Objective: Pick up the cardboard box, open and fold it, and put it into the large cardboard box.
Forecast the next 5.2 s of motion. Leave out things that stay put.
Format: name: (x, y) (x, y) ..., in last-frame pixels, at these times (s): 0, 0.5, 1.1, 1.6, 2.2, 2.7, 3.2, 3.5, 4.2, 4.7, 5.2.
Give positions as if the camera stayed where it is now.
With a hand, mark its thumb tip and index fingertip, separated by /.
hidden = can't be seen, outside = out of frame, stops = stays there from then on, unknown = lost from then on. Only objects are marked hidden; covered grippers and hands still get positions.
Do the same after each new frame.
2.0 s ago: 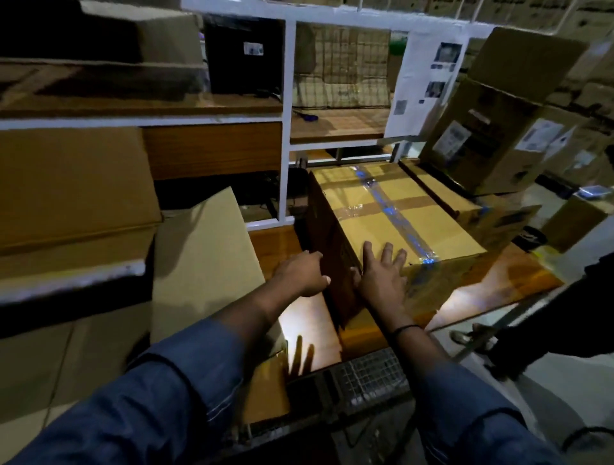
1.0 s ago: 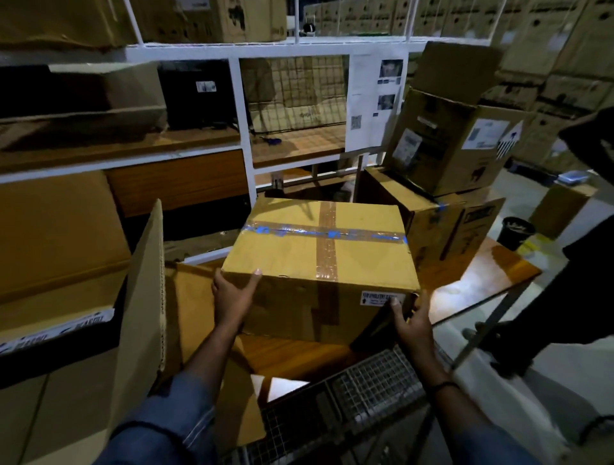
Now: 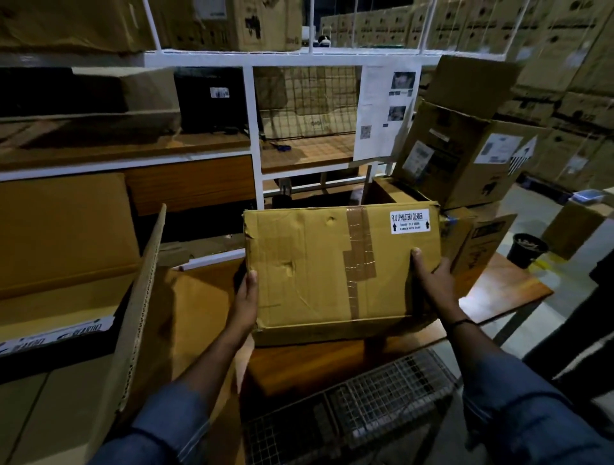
yellow-brown taped cardboard box: (342, 273) (328, 265) (324, 263) (317, 303) (328, 303) (322, 291) (325, 298) (322, 298) (314, 308) (318, 310) (322, 310)
left hand: (256, 268)/(259, 269) (249, 248)/(240, 245) (238, 229)/(232, 242) (248, 264)/(226, 268) (276, 275)/(269, 250) (275, 274)/(255, 245) (275, 272)/(256, 250) (274, 268)/(258, 250) (211, 302)/(215, 288) (292, 303)/(276, 285) (311, 299)/(293, 276)
right hand: (415, 250)/(431, 256) (405, 219)/(421, 221) (400, 212)/(414, 214) (364, 247)/(381, 237) (300, 266)/(303, 244) (290, 251)/(296, 225) (295, 270)/(301, 250) (295, 284)/(292, 287) (224, 314)/(229, 295) (325, 286)/(351, 257) (390, 283)/(416, 274)

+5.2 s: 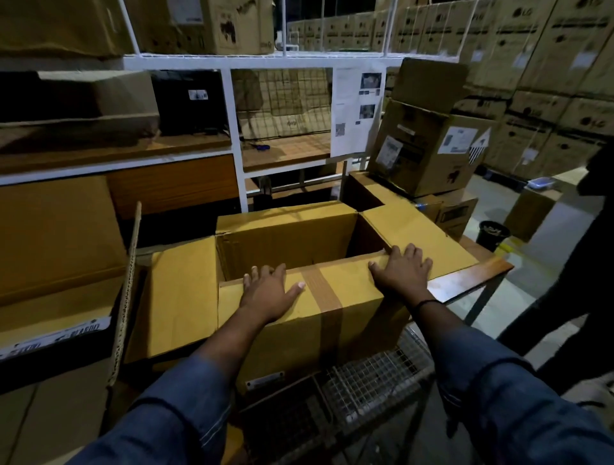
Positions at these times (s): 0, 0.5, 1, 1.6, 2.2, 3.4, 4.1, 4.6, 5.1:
yellow-brown taped cardboard box: (312, 292) (316, 301) (320, 306) (320, 306) (316, 296) (313, 224) (294, 128) outside hidden
left hand: (301, 282)/(282, 264) (292, 232)/(282, 248) (307, 356)/(290, 312) (251, 339)/(219, 334) (229, 320)/(207, 319) (261, 234)/(227, 183) (207, 123)/outside unknown
right hand: (371, 263)/(393, 254) (326, 217)/(337, 236) (328, 365)/(320, 311) (382, 307)/(411, 296) (403, 283)/(422, 280) (367, 227)/(401, 177) (386, 162)/(486, 91) (119, 105)/outside outside

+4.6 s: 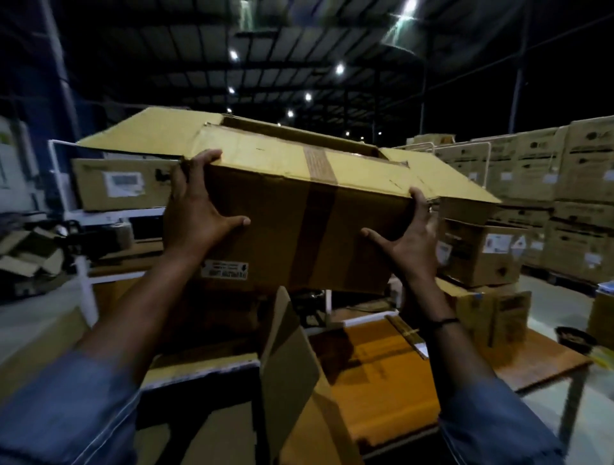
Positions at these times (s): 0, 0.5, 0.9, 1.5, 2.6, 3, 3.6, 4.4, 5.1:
yellow-brown taped cardboard box: (307, 216) (136, 293) (92, 398) (94, 418) (117, 302) (117, 333) (80, 406) (128, 343) (150, 374)
left hand: (248, 218)/(214, 151) (60, 288)/(6, 210) (6, 396)/outside (5, 436)/outside (29, 357)/outside (16, 414)/outside outside (27, 408)/outside outside/(18, 436)
right hand: (364, 231)/(410, 190) (222, 281)/(269, 223) (180, 357)/(227, 282) (168, 382)/(215, 306) (198, 327)/(226, 286) (197, 373)/(233, 328) (185, 385)/(218, 323) (211, 374)/(229, 322) (226, 438)/(247, 378)

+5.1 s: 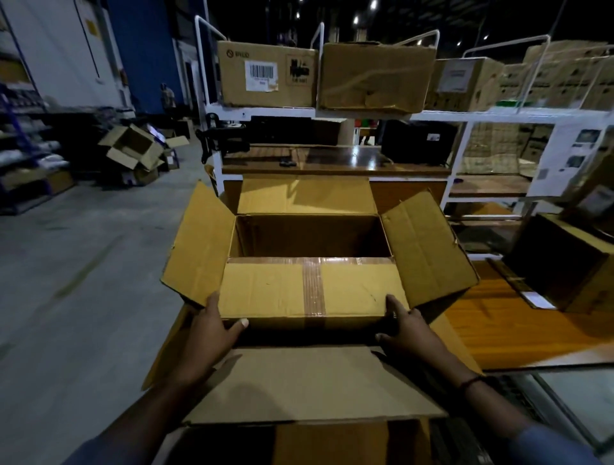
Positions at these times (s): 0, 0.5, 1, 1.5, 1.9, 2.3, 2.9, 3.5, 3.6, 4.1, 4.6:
yellow-brown taped cardboard box: (312, 268) (311, 272) (308, 276) (306, 276) (310, 284) (312, 282) (309, 279) (308, 293) (309, 292) (313, 289) (313, 287)
left hand: (245, 321)/(219, 294) (239, 302)/(228, 320) (250, 277)/(239, 252) (245, 264)/(236, 245) (252, 266)/(243, 252) (274, 263)/(264, 261) (303, 288)/(297, 295) (309, 323)/(295, 292) (311, 325)/(292, 293) (312, 317)/(288, 290) (276, 279)/(248, 267)
right hand: (377, 335)/(393, 290) (359, 292)/(363, 256) (340, 294)/(350, 268) (384, 272)/(381, 254) (370, 266)/(371, 255) (343, 259)/(348, 262) (331, 311)/(321, 295) (317, 343)/(319, 290) (315, 345)/(320, 290) (311, 342)/(319, 286) (308, 301)/(320, 296)

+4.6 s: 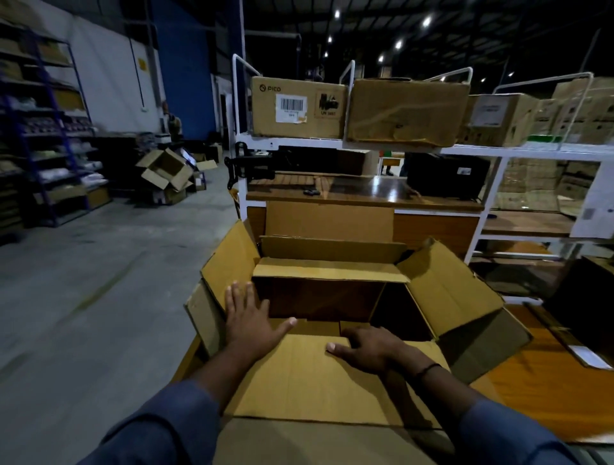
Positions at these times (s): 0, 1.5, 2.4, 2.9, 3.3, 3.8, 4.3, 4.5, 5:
yellow-brown taped cardboard box: (334, 328) (330, 318) (332, 319) (333, 318) (329, 319) (327, 324) (327, 318) (326, 317) (333, 317)
left hand: (294, 316)/(266, 299) (325, 268)/(316, 235) (330, 274)/(319, 245) (332, 282)/(324, 250) (339, 301)/(327, 271) (438, 320)/(422, 296) (430, 324)/(414, 299) (370, 314)/(357, 290) (257, 312)/(249, 285)
right hand: (327, 344)/(341, 338) (351, 261)/(357, 232) (352, 270)/(355, 245) (370, 275)/(376, 244) (381, 290)/(389, 260) (425, 292)/(433, 285) (434, 303)/(429, 294) (407, 289)/(403, 269) (262, 291)/(261, 281)

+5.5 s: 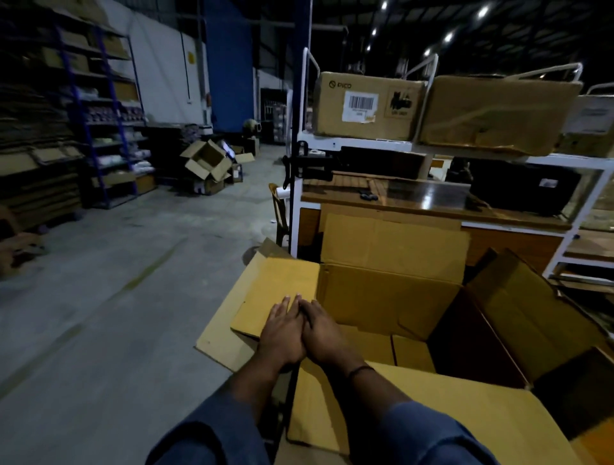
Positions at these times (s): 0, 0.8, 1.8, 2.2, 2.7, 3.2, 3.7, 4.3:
yellow-brown taped cardboard box: (393, 340) (405, 349) (395, 345) (395, 345) (395, 345) (395, 345) hidden hidden
left hand: (311, 331)/(309, 296) (373, 376)/(351, 347) outside outside outside outside outside outside
right hand: (301, 313)/(299, 298) (406, 360)/(421, 389) outside outside outside outside outside outside

